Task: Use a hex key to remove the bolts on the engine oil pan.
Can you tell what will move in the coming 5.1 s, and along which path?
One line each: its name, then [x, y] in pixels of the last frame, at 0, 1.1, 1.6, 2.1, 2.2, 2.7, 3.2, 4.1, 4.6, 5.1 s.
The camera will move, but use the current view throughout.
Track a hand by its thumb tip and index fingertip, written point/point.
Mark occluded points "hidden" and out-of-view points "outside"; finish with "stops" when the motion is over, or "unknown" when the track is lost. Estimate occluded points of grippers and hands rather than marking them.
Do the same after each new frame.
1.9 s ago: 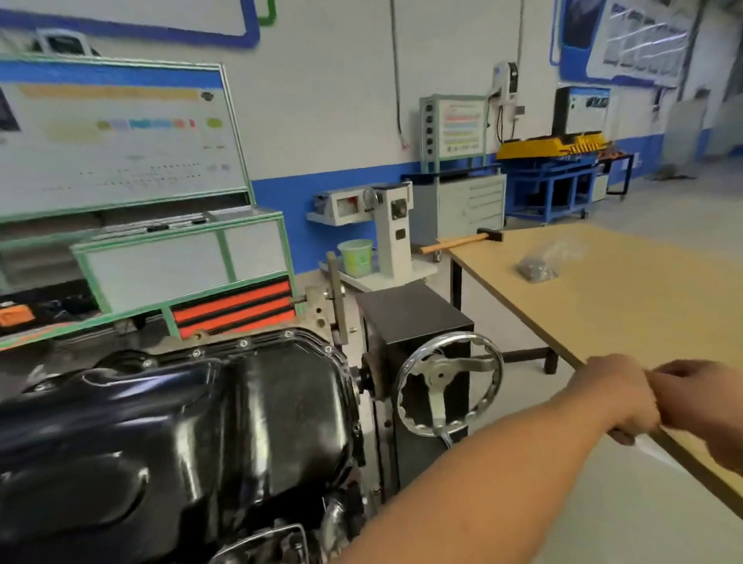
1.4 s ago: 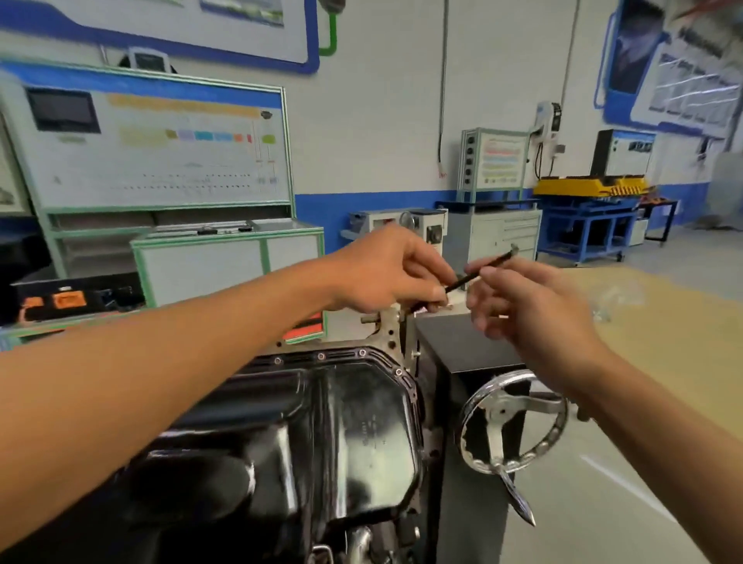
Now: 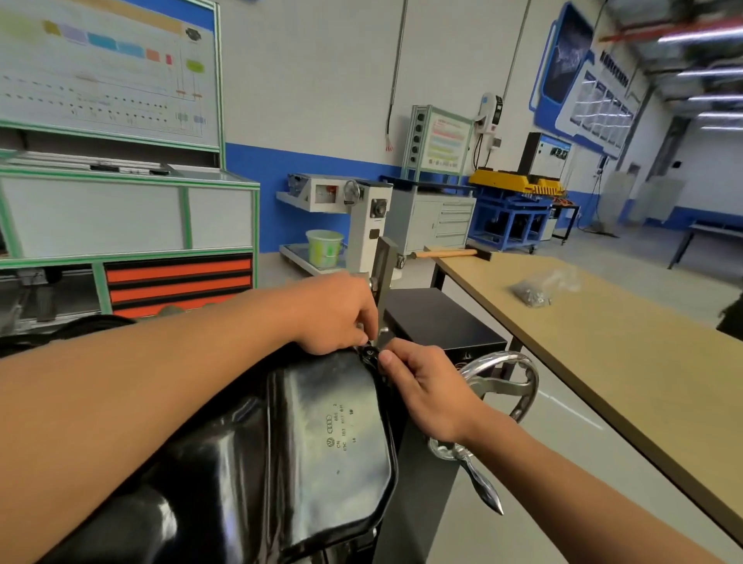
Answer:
black L-shaped hex key: [370, 347] [373, 352] [385, 339] [398, 326] [407, 313] [385, 287] [405, 269] [392, 280] [390, 280] [384, 274]
left hand: [369, 335]/[380, 338] [373, 339]/[382, 344] [381, 355]/[372, 361] [400, 347]/[374, 355] [398, 344]/[373, 353] [379, 316]/[369, 328] [389, 259]/[392, 268] [381, 289]/[396, 272] [378, 287]/[398, 266] [392, 279]/[412, 248]
right hand: [378, 353]/[387, 378] [380, 357]/[391, 384] [379, 356]/[387, 365] [390, 342]/[404, 311] [392, 334]/[409, 284] [370, 314]/[384, 338] [386, 272]/[375, 298] [366, 292]/[344, 319] [363, 290]/[345, 323] [356, 288]/[341, 322]

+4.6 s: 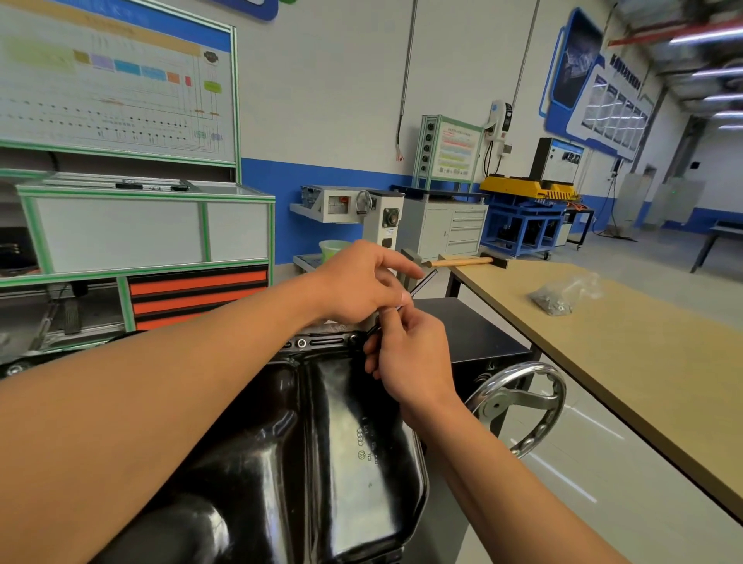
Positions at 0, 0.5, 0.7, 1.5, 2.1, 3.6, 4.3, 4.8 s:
black L-shaped hex key: [414, 291] [408, 286] [397, 282] [375, 279] [371, 277] [333, 277] [339, 292] [335, 288]
left hand: [402, 298]/[422, 278] [416, 290]/[435, 259] [410, 277]/[422, 254] [386, 263]/[394, 243] [379, 240]/[388, 245] [351, 240]/[353, 231] [358, 257]/[364, 254] [346, 252]/[355, 250]
right hand: [388, 302]/[371, 334] [380, 299]/[367, 334] [379, 298]/[380, 333] [358, 304]/[367, 342] [355, 306]/[367, 336] [311, 305]/[321, 334] [313, 314]/[314, 345] [314, 316]/[312, 344]

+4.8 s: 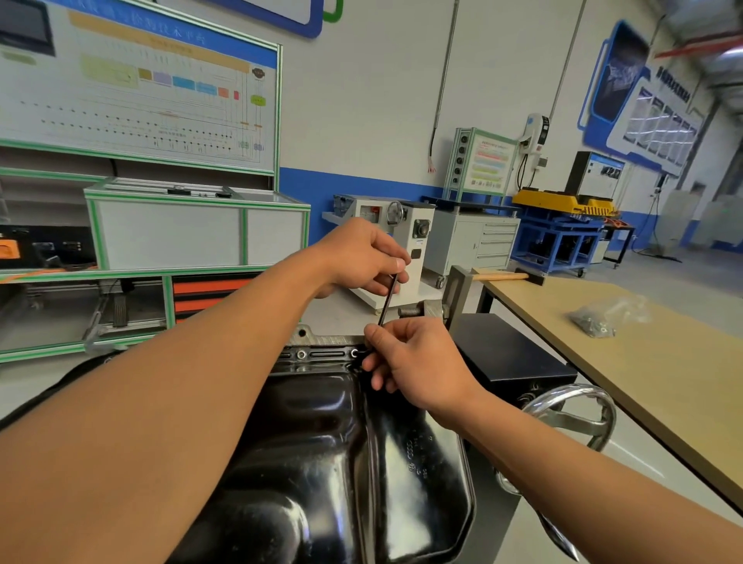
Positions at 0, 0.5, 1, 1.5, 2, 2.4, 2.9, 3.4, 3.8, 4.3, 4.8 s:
black L-shaped hex key: [388, 301] [366, 294] [353, 293] [344, 292] [312, 351] [312, 342] [334, 292] [334, 299] [334, 302] [337, 302] [307, 293]
left hand: [399, 266]/[406, 265] [369, 255]/[374, 254] [347, 254]/[352, 254] [339, 234]/[344, 259] [289, 347]/[290, 356] [274, 340]/[290, 334] [346, 266]/[346, 262] [347, 273]/[351, 276] [349, 277]/[354, 274] [352, 276]/[358, 259] [317, 255]/[316, 251]
right hand: [368, 326]/[366, 354] [355, 324]/[367, 354] [346, 325]/[368, 354] [345, 331]/[366, 356] [336, 352]/[346, 369] [334, 345]/[357, 354] [314, 325]/[326, 343] [309, 330]/[316, 355] [302, 334]/[318, 362] [302, 333]/[323, 363] [294, 333]/[311, 359]

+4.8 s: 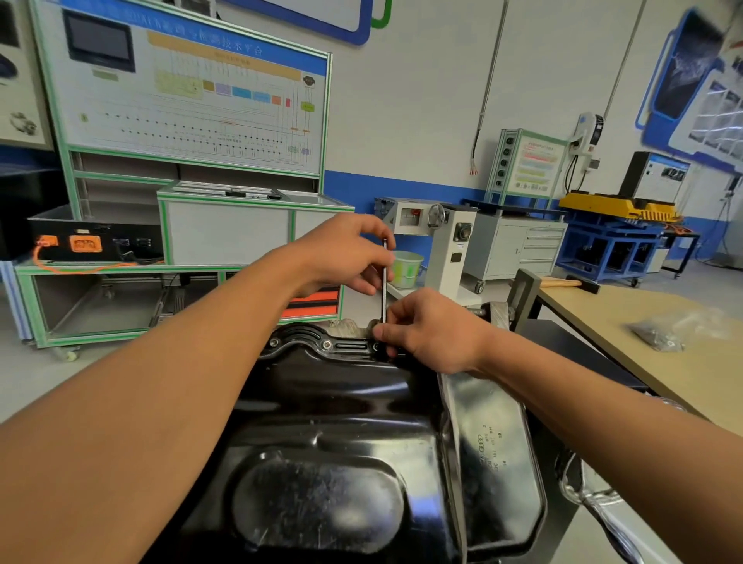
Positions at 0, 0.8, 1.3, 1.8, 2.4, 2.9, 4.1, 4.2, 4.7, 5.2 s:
black L-shaped hex key: [384, 291] [337, 304] [325, 339] [326, 311] [354, 295] [352, 295] [313, 290] [312, 289] [304, 290] [267, 328]
left hand: [393, 256]/[393, 251] [328, 270]/[316, 280] [296, 340]/[294, 339] [294, 307]/[305, 302] [370, 263]/[375, 248] [369, 266]/[375, 252] [314, 232]/[311, 242] [312, 229]/[309, 244] [299, 242]/[287, 248] [222, 316]/[228, 318]
right hand: [372, 327]/[390, 352] [364, 339]/[388, 348] [365, 342]/[386, 353] [332, 320]/[361, 338] [330, 326]/[344, 347] [327, 329]/[351, 350] [311, 330]/[335, 351] [311, 331]/[334, 350] [310, 330]/[332, 348] [311, 338]/[326, 353]

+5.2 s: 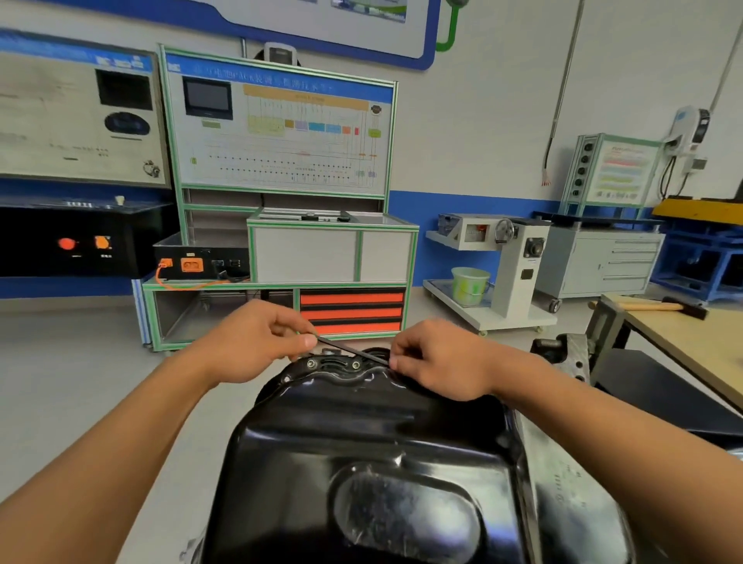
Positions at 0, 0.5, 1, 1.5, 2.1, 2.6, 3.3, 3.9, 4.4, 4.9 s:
black L-shaped hex key: [352, 350] [352, 305] [382, 310] [383, 315] [389, 321] [389, 326] [392, 321] [327, 316] [296, 361] [325, 311]
left hand: [315, 338]/[320, 340] [331, 272]/[336, 277] [391, 284]/[397, 290] [394, 285]/[399, 289] [411, 292]/[414, 294] [413, 296]/[418, 297] [422, 278]/[427, 300] [307, 275]/[320, 287] [258, 364]/[268, 380] [345, 267]/[351, 275]
right hand: [389, 361]/[403, 375] [373, 344]/[390, 354] [362, 351]/[389, 356] [367, 349]/[384, 358] [358, 352]/[364, 350] [359, 356]/[355, 341] [348, 358]/[365, 327] [333, 353]/[352, 367] [329, 360]/[345, 364] [308, 344]/[321, 360]

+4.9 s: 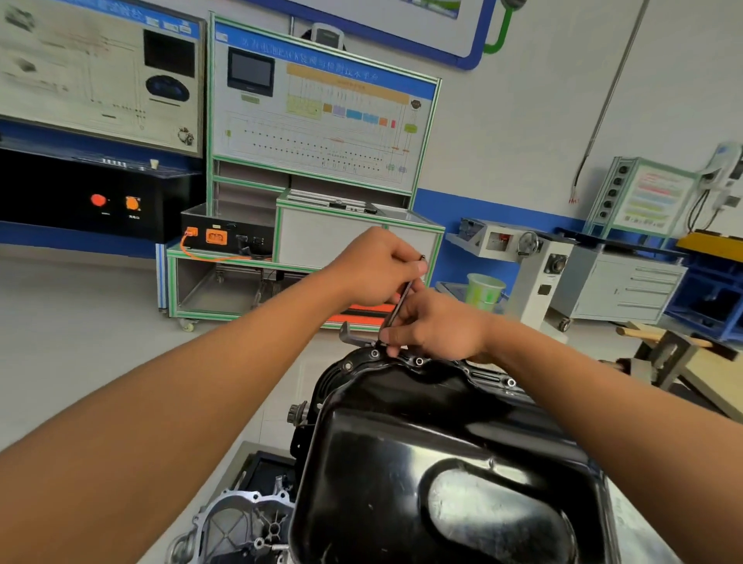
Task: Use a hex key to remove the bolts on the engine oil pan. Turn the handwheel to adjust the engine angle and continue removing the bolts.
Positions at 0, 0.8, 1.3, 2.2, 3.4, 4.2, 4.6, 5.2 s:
black L-shaped hex key: [398, 306] [405, 313] [407, 314] [411, 323] [329, 331] [346, 344] [543, 349] outside
left hand: [423, 264]/[424, 273] [434, 277]/[431, 291] [435, 279]/[435, 286] [448, 294]/[447, 304] [285, 309]/[302, 310] [335, 365]/[322, 397] [513, 334]/[486, 378] outside/[724, 483]
right hand: [378, 336]/[393, 354] [379, 340]/[397, 357] [372, 333]/[385, 347] [367, 336]/[393, 318] [355, 350]/[357, 354] [438, 364]/[434, 380] [573, 392]/[578, 426] outside

